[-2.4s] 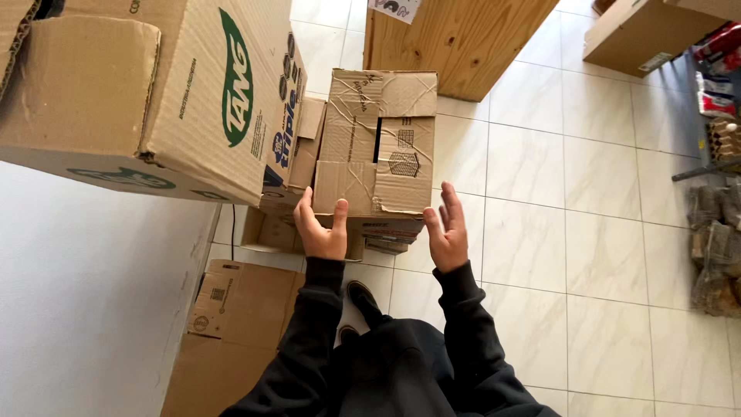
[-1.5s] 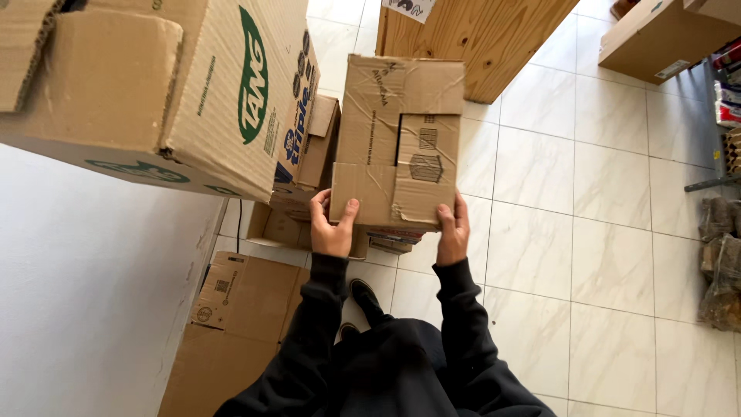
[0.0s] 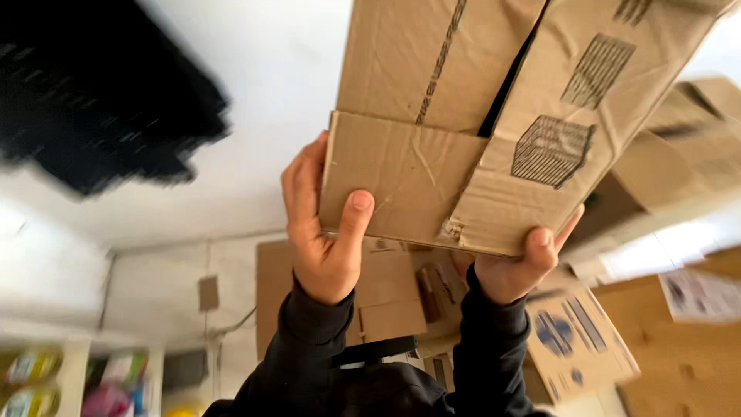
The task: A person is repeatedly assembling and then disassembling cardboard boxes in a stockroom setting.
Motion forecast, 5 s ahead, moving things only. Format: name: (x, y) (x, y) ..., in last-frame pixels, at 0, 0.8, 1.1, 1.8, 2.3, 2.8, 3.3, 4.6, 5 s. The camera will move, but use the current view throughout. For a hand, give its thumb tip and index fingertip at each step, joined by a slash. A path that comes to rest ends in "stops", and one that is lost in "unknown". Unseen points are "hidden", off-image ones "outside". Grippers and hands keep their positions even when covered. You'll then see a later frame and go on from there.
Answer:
brown SHOT cardboard box: (486, 110) (349, 210) (344, 244) (342, 268) (340, 270) (346, 272) (346, 244) (345, 273) (344, 278)
left hand: (360, 195)/(324, 143) (318, 263)/(297, 256) (325, 286)/(301, 282) (337, 293)/(324, 302) (346, 291)/(302, 269) (310, 291)/(293, 280) (252, 282)/(277, 274) (352, 263)/(295, 263) (354, 283)/(295, 263)
right hand: (542, 234)/(569, 193) (391, 262)/(396, 251) (382, 286)/(390, 270) (346, 288)/(371, 256) (353, 286)/(364, 262) (404, 275)/(406, 270) (426, 265)/(418, 253) (350, 300)/(388, 259) (355, 291)/(374, 259)

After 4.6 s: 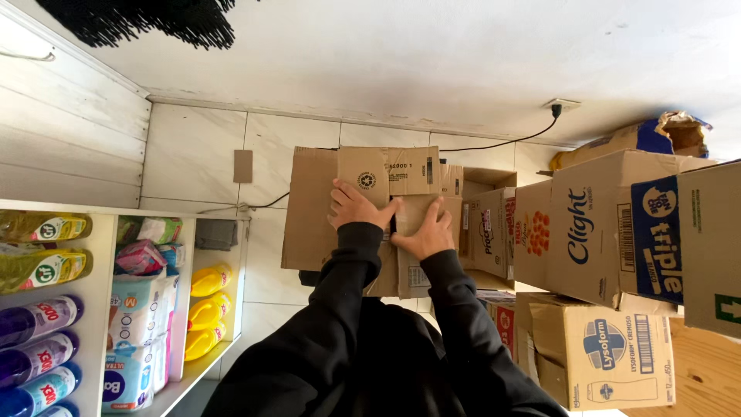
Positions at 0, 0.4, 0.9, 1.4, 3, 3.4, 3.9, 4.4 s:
brown SHOT cardboard box: (389, 208) (387, 214) (396, 209) (468, 172) (383, 221) stops
Tang cardboard box with green logo: (713, 249) (713, 249) (713, 249) (713, 249) (713, 249) (713, 249) (713, 249) outside
left hand: (400, 199)/(335, 180) (395, 216)/(335, 178) (375, 221)/(348, 165) (379, 240)/(398, 210) (445, 208)/(450, 200) (538, 212)/(569, 159) outside outside
right hand: (387, 235)/(441, 198) (395, 232)/(425, 196) (446, 213)/(461, 189) (461, 206)/(451, 187) (435, 227)/(417, 195) (506, 289)/(516, 235) outside outside

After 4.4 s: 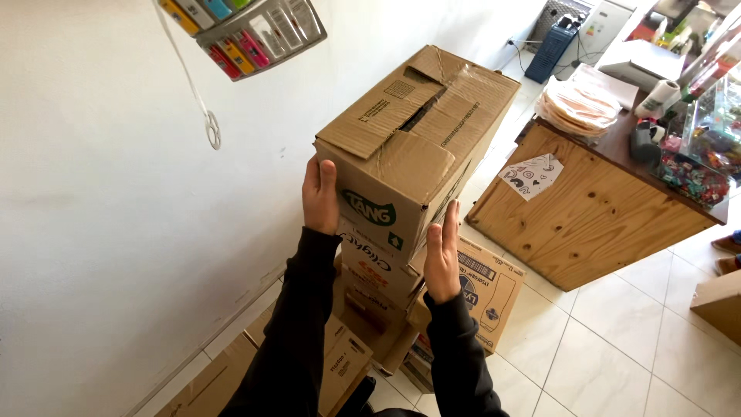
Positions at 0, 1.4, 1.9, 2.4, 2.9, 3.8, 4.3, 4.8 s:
Tang cardboard box with green logo: (411, 151) (404, 164) (244, 272) (232, 367) (274, 378) (269, 375) (279, 366) (225, 346)
left hand: (325, 159)/(326, 143) (258, 273)/(267, 198) outside/(154, 402) outside (280, 409)/outside (276, 412)/(233, 411) outside/(212, 415) outside
right hand: (434, 228)/(455, 199) (408, 287)/(413, 237) (322, 367)/(308, 305) (304, 365)/(291, 346) (295, 378)/(312, 345) (279, 382)/(275, 328) (307, 326)/(308, 320) (317, 289)/(280, 312)

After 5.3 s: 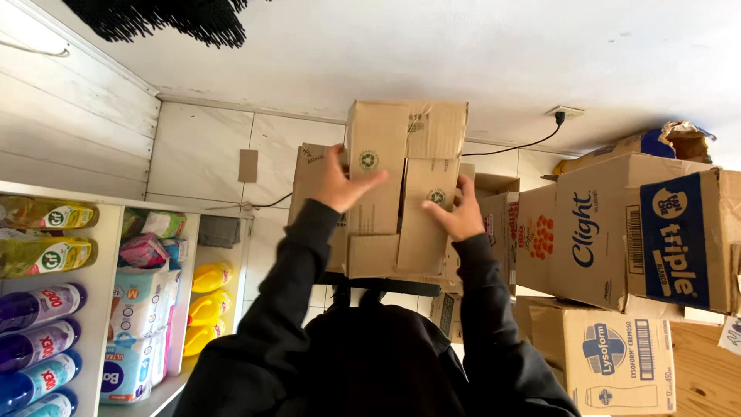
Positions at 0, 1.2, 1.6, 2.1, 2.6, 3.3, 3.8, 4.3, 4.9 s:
Tang cardboard box with green logo: (403, 188) (422, 170) (457, 148) (387, 212) (379, 213) (361, 206) stops
small Triple cardboard box with blue label: (685, 241) (685, 241) (685, 241) (685, 241) (685, 241) (685, 241) (685, 241) (685, 241) (709, 226)
left hand: (385, 171)/(342, 148) (390, 208)/(388, 185) (406, 229)/(433, 203) (363, 263)/(384, 258) (362, 254)/(367, 229) (451, 257)/(445, 217) (513, 197)/(512, 179) (717, 222)/outside (706, 186)/(685, 156)
right hand: (420, 202)/(453, 174) (441, 174)/(449, 165) (460, 193)/(439, 180) (402, 250)/(389, 258) (412, 251)/(417, 244) (456, 212)/(432, 205) (543, 249)/(510, 205) (693, 328)/(722, 337) (685, 288)/(725, 308)

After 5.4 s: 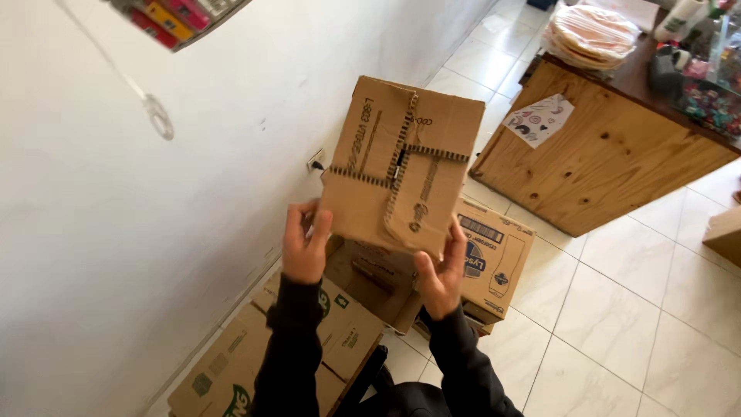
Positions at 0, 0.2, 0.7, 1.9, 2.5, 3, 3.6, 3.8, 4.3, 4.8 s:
small Triple cardboard box with blue label: (399, 166) (357, 218) (285, 334) (278, 359) (294, 356) (284, 357) (263, 373) (245, 384) (260, 364) (257, 362)
left hand: (328, 213)/(321, 207) (287, 273)/(290, 242) (258, 364)/(246, 388) (283, 380)/(232, 413) (289, 381)/(234, 394) outside (222, 401)/(194, 411) (233, 386)/outside (266, 389)/(191, 410) outside/(215, 403)
right hand: (417, 252)/(451, 212) (399, 281)/(429, 237) (317, 357)/(313, 300) (294, 357)/(281, 319) (293, 343)/(293, 305) (308, 312)/(300, 297) (282, 330)/(275, 315) (289, 362)/(259, 336) (249, 373)/(278, 306) (259, 329)/(266, 296)

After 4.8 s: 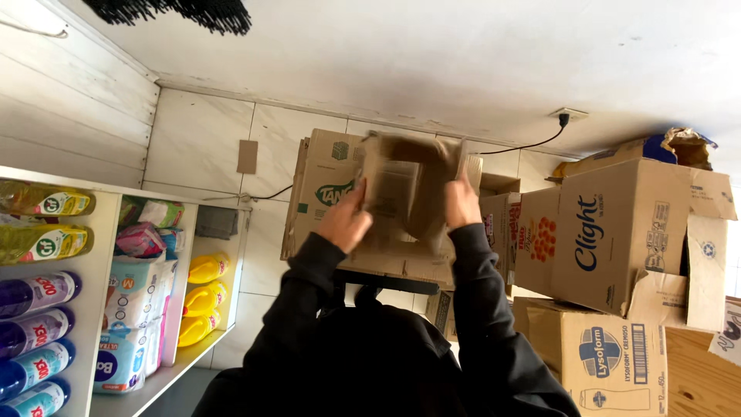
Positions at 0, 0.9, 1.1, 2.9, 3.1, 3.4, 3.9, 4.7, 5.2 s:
small Triple cardboard box with blue label: (411, 197) (411, 178) (387, 196) (375, 200) stops
Lysoform cardboard box with blue cross logo: (606, 361) (606, 361) (606, 361) (606, 361) (606, 361) (606, 361) (606, 361) (580, 358) (585, 380)
left hand: (373, 219)/(363, 180) (361, 231)/(380, 224) (347, 251)/(363, 248) (424, 186)/(432, 177) (473, 223)/(474, 190) (528, 245)/(538, 232) (558, 330)/(557, 314) (544, 318)/(526, 291) (553, 341)/(530, 315)
right hand: (444, 183)/(462, 166) (479, 215)/(468, 201) (450, 254)/(436, 255) (418, 213)/(424, 188) (466, 207)/(462, 177) (537, 251)/(508, 210) (572, 389)/(557, 360) (569, 395)/(548, 394) (547, 412)/(545, 412)

